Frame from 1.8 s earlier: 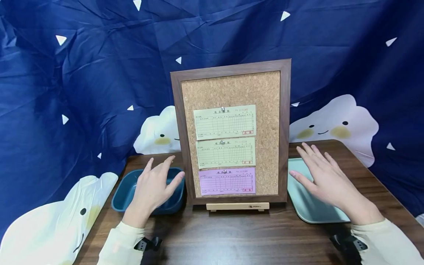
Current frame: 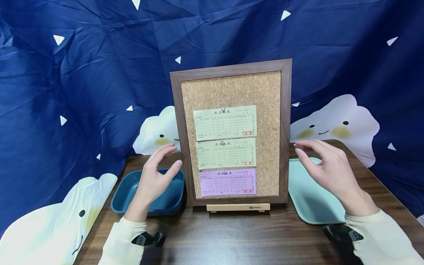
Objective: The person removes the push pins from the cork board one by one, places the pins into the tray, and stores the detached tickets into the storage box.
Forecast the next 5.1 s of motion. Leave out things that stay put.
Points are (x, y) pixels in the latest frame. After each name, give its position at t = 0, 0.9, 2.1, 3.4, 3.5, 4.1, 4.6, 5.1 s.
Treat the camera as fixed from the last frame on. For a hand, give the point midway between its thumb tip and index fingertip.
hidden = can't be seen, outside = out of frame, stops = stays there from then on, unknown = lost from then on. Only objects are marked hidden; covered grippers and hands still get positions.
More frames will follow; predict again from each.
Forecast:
left hand: (184, 155) (192, 148) (195, 139) (199, 129) (200, 128) (201, 124) (204, 121) (204, 120)
right hand: (302, 148) (291, 138) (280, 131) (265, 123) (264, 123) (257, 119) (248, 115) (241, 112)

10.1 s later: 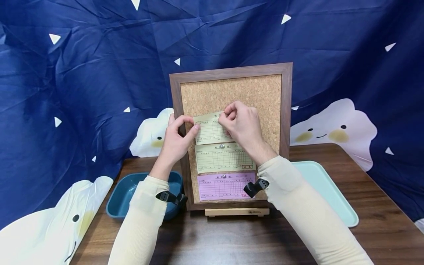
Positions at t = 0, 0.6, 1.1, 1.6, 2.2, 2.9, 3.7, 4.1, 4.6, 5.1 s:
clear push pin: (223, 113) (223, 113) (224, 113) (224, 114) (225, 114) (226, 116) (229, 117) (230, 119) (235, 120) (238, 119)
right hand: (229, 115) (229, 116) (230, 117) (230, 116) (231, 117) (231, 117) (234, 119) (236, 120) (241, 120) (246, 120)

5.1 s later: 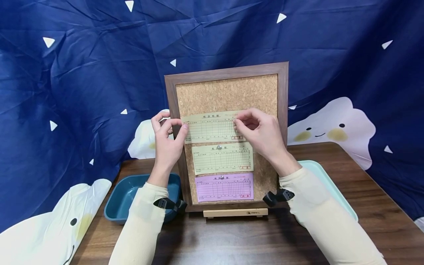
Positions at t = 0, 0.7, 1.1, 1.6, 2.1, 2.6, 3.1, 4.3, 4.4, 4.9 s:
light green paper ticket: (212, 127) (208, 126) (204, 127) (199, 126) (197, 127) (194, 125) (190, 127) (184, 130) (184, 131) (181, 134)
clear push pin: (235, 120) (240, 121) (243, 121) (246, 122) (250, 122) (253, 122) (256, 123) (265, 125) (265, 125) (270, 127)
left hand: (191, 126) (185, 126) (181, 126) (176, 125) (173, 126) (170, 127) (166, 128) (160, 130) stops
right hand: (242, 121) (248, 121) (250, 121) (254, 122) (255, 121) (258, 121) (262, 123) (272, 125) (273, 125) (279, 126)

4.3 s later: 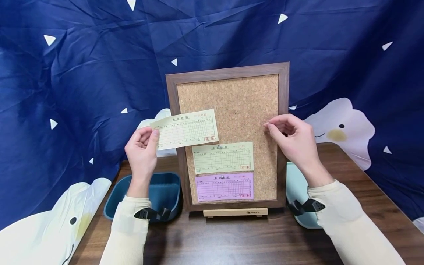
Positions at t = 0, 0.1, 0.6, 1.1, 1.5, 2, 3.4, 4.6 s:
light green paper ticket: (185, 130) (184, 131) (182, 133) (180, 134) (178, 136) (176, 138) (168, 143) (165, 147)
clear push pin: (266, 125) (266, 125) (271, 127) (274, 128) (277, 129) (281, 130) (290, 136) (295, 143)
left hand: (161, 130) (160, 130) (159, 132) (157, 133) (156, 134) (153, 136) (145, 142) (143, 146)
right hand: (272, 125) (274, 125) (279, 126) (283, 127) (285, 128) (290, 130) (298, 136) (303, 144)

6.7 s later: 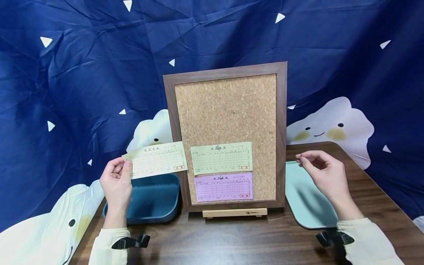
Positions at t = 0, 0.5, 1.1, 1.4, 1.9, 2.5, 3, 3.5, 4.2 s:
light green paper ticket: (154, 160) (156, 163) (154, 166) (153, 169) (151, 171) (149, 176) (148, 179) (146, 183) (144, 189)
clear push pin: (298, 156) (299, 159) (302, 163) (303, 166) (303, 170) (302, 175) (305, 179) (307, 182) (310, 186)
left hand: (134, 159) (135, 161) (133, 164) (133, 166) (132, 169) (130, 175) (129, 178) (127, 183) (126, 186)
right hand: (305, 157) (306, 161) (309, 164) (310, 167) (309, 171) (308, 175) (312, 179) (313, 183) (316, 188)

